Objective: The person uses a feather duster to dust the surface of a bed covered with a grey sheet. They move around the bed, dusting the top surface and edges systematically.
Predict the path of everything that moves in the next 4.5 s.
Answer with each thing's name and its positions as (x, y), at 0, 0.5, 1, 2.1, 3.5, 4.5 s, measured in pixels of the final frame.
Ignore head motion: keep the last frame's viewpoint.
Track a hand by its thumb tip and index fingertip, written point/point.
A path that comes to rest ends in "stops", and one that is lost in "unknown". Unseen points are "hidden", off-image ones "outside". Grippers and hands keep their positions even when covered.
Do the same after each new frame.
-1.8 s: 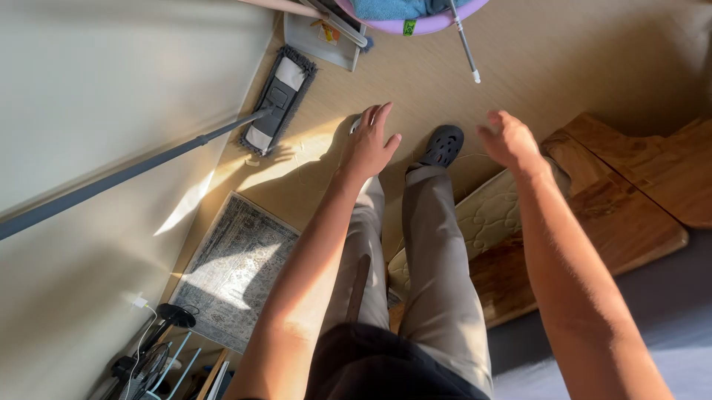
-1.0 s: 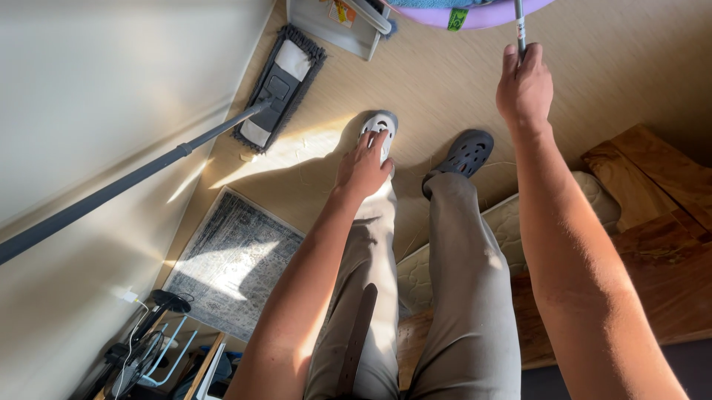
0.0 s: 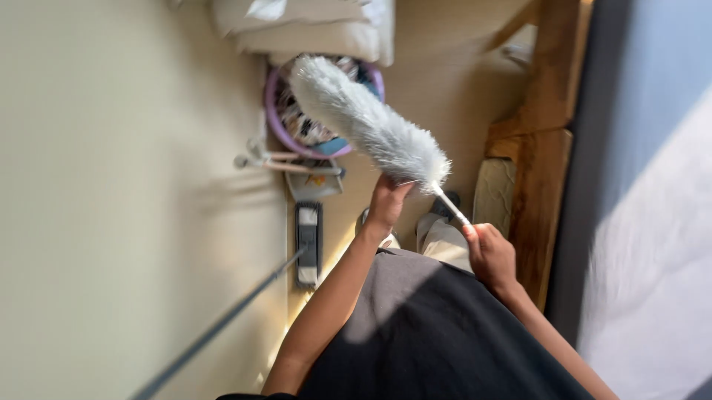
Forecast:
white feather duster: (384, 136) (563, 132) (670, 311) (686, 365) outside (645, 293)
left hand: (414, 179)/(413, 163) (563, 179)/(562, 162) (646, 250)/(686, 223) (632, 122)/(641, 106) outside (650, 55)/(642, 40)
right hand: (469, 228)/(471, 236) (570, 275)/(563, 272) (581, 352)/(577, 347) (601, 328)/(592, 324) (689, 30)/(668, 44) (566, 248)/(543, 239)

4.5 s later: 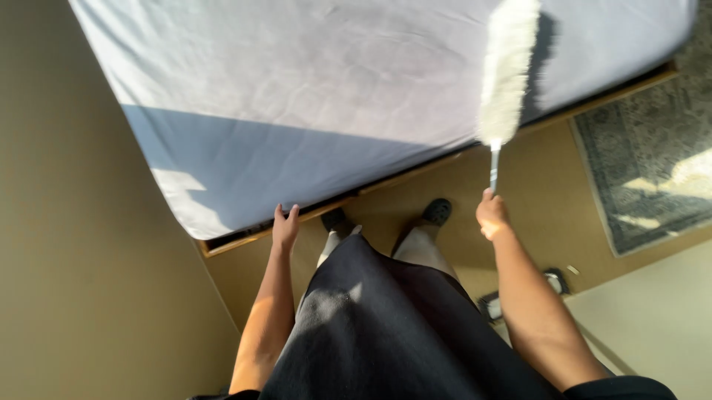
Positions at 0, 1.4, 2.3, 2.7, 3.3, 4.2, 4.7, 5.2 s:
white feather duster: (503, 94) (433, 89) (491, 112) outside outside outside (619, 12) outside
left hand: (297, 206)/(280, 204) (430, 163)/(413, 132) (539, 164)/(510, 138) (492, 134)/(469, 109) (496, 130)/(467, 106) (553, 84)/(528, 77) (520, 91)/(496, 96) (472, 115)/(454, 123)
right hand: (487, 186)/(482, 203) (497, 174)/(499, 177) (584, 144)/(585, 144) (692, 54)/(678, 70) (590, 40)/(586, 49) outside (707, 71)/(701, 95) (651, 66)/(648, 88)

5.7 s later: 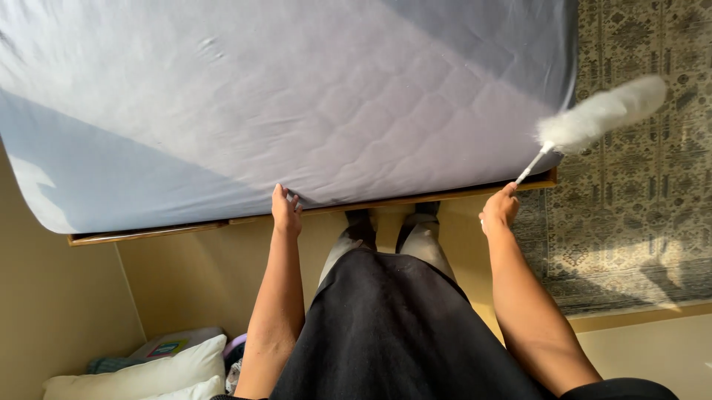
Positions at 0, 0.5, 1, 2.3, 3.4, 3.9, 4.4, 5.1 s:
white feather duster: (582, 127) (352, 138) (560, 105) (234, 108) outside (265, 122) outside (272, 226)
left hand: (277, 186)/(280, 186) (283, 183)/(276, 179) (332, 201)/(325, 187) (167, 215)/(149, 196) (5, 199)/outside (47, 197)/(27, 170) (41, 189)/(24, 163) (55, 205)/(40, 184)
right hand: (510, 182)/(491, 200) (419, 210)/(424, 227) (509, 194)/(494, 209) (291, 192)/(300, 194) outside/(13, 147) (255, 167)/(237, 176) (88, 246)/(109, 250) (214, 286)/(226, 292)

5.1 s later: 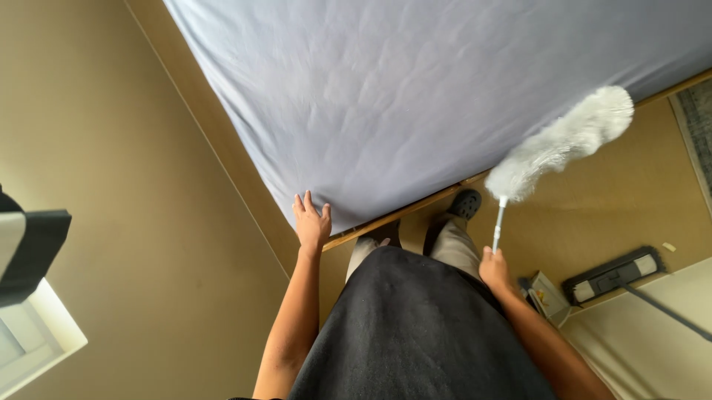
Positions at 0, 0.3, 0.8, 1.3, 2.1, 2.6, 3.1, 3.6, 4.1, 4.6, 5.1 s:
white feather duster: (534, 161) (630, 127) (384, 194) (556, 102) (453, 156) outside (695, 46) outside outside outside outside
left hand: (329, 205)/(307, 190) (380, 188)/(358, 172) (404, 234)/(381, 218) (319, 254)/(300, 245) (422, 222)/(401, 203) (492, 195)/(470, 176) (514, 153)/(490, 130) (550, 119)/(516, 105) (636, 120)/(598, 89) outside outside
right hand: (488, 246)/(492, 251) (573, 236)/(563, 241) (457, 267)/(457, 266) (536, 186)/(526, 200) (518, 234)/(515, 233) (693, 206)/(683, 208) outside/(704, 160) outside/(704, 128) outside outside outside

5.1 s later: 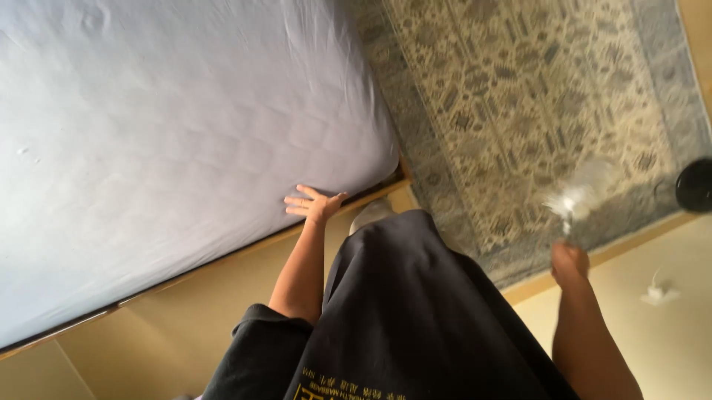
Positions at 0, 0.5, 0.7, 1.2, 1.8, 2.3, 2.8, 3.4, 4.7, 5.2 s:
white feather duster: (576, 197) (431, 58) (427, 88) (392, 135) outside outside outside outside outside outside
left hand: (347, 187)/(296, 181) (403, 116)/(381, 110) (414, 117)/(395, 114) (368, 166)/(364, 153) (350, 67)/(325, 87) (352, 45)/(337, 67) outside outside outside outside
right hand: (556, 237)/(552, 250) (520, 124)/(515, 127) (557, 96)/(550, 99) (485, 68)/(482, 68) outside outside outside outside outside outside

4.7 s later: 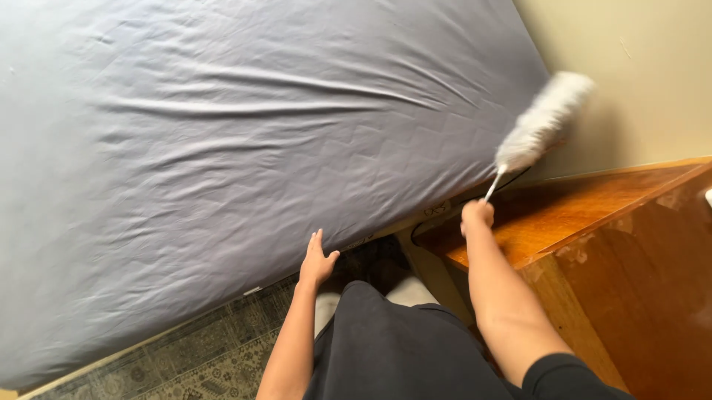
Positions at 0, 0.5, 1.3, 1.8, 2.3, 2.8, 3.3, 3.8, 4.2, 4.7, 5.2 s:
white feather duster: (528, 139) (368, 174) (344, 195) (391, 138) (423, 114) (171, 289) (357, 193) (270, 247) (390, 205) (64, 376) (226, 192)
left hand: (335, 255)/(316, 230) (331, 258)/(310, 233) (330, 261)/(307, 240) (323, 256)/(299, 239) (261, 264)/(232, 255) (157, 300)/(136, 296) (199, 313)/(189, 296) (199, 354)/(182, 339) (164, 358)/(145, 344) (52, 378)/(42, 375) (38, 362)/(39, 353)
right hand: (482, 200)/(476, 204) (433, 227)/(436, 230) (420, 237)/(426, 242) (406, 221)/(409, 231) (440, 201)/(435, 215) (255, 309)/(269, 308) (324, 267)/(327, 275) (343, 303)/(349, 310) (351, 260)/(351, 269) (143, 381)/(163, 375) (203, 261)/(200, 271)

